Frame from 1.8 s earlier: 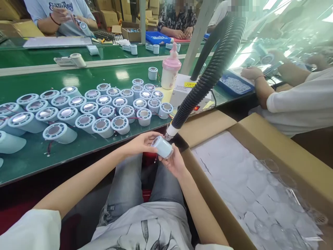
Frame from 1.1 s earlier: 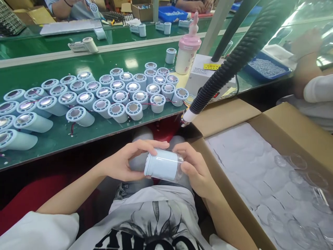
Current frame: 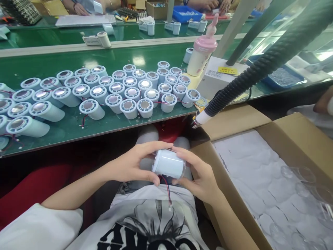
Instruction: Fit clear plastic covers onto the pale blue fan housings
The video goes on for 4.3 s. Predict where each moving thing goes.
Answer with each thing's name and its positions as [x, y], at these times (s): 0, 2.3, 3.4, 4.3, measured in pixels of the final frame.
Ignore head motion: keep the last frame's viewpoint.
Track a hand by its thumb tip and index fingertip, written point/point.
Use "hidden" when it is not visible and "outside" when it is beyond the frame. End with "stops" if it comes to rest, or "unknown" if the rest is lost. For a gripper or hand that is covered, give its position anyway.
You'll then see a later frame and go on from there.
pale blue fan housing: [92, 109] [93, 140] [155, 152] [157, 160]
clear plastic cover: hidden [166, 161] [163, 153] [164, 160]
left hand: [159, 185]/[173, 146] [97, 124]/[104, 133] [156, 159]/[161, 139] [151, 176]/[162, 145]
right hand: [173, 177]/[175, 153] [170, 168]/[162, 155] [165, 164]/[162, 149] [170, 158]/[168, 150]

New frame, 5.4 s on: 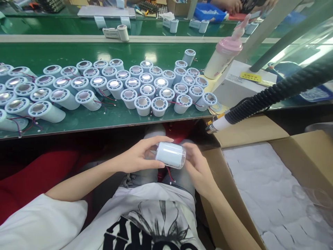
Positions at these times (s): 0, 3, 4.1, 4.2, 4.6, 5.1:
pale blue fan housing: [88, 100] [101, 123] [165, 150] [165, 153] [165, 157] [165, 157]
left hand: [166, 167]/[173, 142] [111, 116]/[111, 117] [166, 161]/[172, 141] [166, 163]/[172, 142] [162, 174]/[174, 144] [160, 175]/[174, 144]

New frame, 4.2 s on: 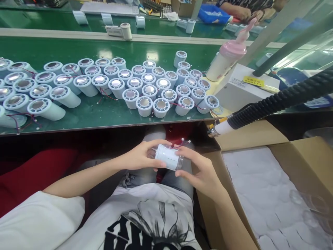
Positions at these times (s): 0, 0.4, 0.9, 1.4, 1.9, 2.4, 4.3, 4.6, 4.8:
pale blue fan housing: [166, 157] [167, 161] [167, 161] [165, 164] [167, 163] [169, 160] hidden hidden hidden
pale blue fan housing: hidden hidden [85, 102] [85, 102] [85, 102] [85, 102] [61, 97] [75, 101] [150, 152]
clear plastic cover: hidden hidden hidden hidden hidden hidden hidden [201, 169] [174, 142]
left hand: [166, 166]/[173, 145] [162, 177]/[175, 147] [160, 178]/[175, 147] [158, 180]/[175, 150] [159, 177]/[174, 151] [161, 176]/[175, 145] [86, 110]/[80, 100] [92, 93]/[106, 103] [160, 137]/[161, 144]
right hand: [174, 171]/[174, 153] [178, 168]/[177, 154] [181, 157]/[176, 153] [178, 149]/[172, 160] [177, 148]/[167, 171] [176, 172]/[175, 153] unknown

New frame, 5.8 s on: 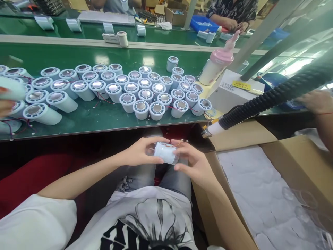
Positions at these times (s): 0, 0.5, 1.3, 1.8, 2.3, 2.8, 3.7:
pale blue fan housing: [165, 153] [164, 159] [163, 160] [194, 139] [179, 153] [174, 160] [197, 139]
clear plastic cover: [172, 155] [172, 161] [170, 162] [195, 144] [184, 156] [182, 163] [198, 143]
left hand: [164, 163]/[171, 143] [159, 175]/[173, 144] [156, 175]/[170, 146] [193, 142]/[196, 129] [169, 166]/[183, 142] [169, 174]/[180, 147] [194, 140]/[195, 130]
right hand: [172, 163]/[173, 156] [172, 173]/[174, 153] [176, 156]/[173, 152] [206, 142]/[194, 142] [192, 146]/[185, 154] [197, 155]/[178, 154] [194, 152]/[202, 139]

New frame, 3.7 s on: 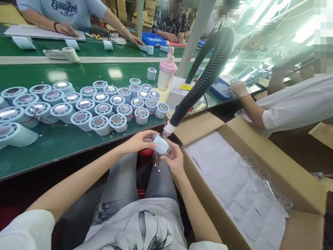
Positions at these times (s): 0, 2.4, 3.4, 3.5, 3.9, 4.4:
pale blue fan housing: [17, 135] [82, 173] [136, 172] [136, 169] [136, 172] [136, 176]
clear plastic cover: hidden [147, 176] [143, 173] [142, 170] [144, 173] [144, 176]
left hand: [158, 146]/[160, 136] [78, 155]/[92, 160] [136, 185]/[141, 156] [136, 183]/[140, 156] [134, 186]/[142, 157] [132, 197]/[142, 160]
right hand: [161, 157]/[167, 142] [147, 184]/[140, 169] [144, 163]/[152, 172] [144, 164]/[148, 169] [146, 185]/[144, 167] [147, 178]/[147, 165]

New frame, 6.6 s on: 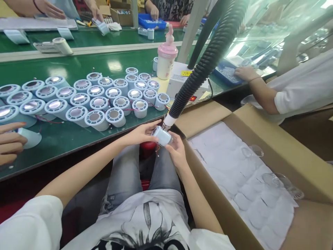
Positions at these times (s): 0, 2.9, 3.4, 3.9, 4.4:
pale blue fan housing: [29, 138] [36, 157] [120, 162] [129, 165] [125, 168]
clear plastic cover: hidden [138, 173] [136, 164] [137, 165] [138, 166]
left hand: [159, 141]/[164, 121] [35, 142]/[53, 145] [130, 166]/[131, 150] [132, 179]/[138, 150] [127, 185]/[135, 149]
right hand: [165, 144]/[168, 132] [144, 183]/[133, 167] [135, 166]/[137, 166] [141, 157]/[141, 162] [139, 179]/[139, 159]

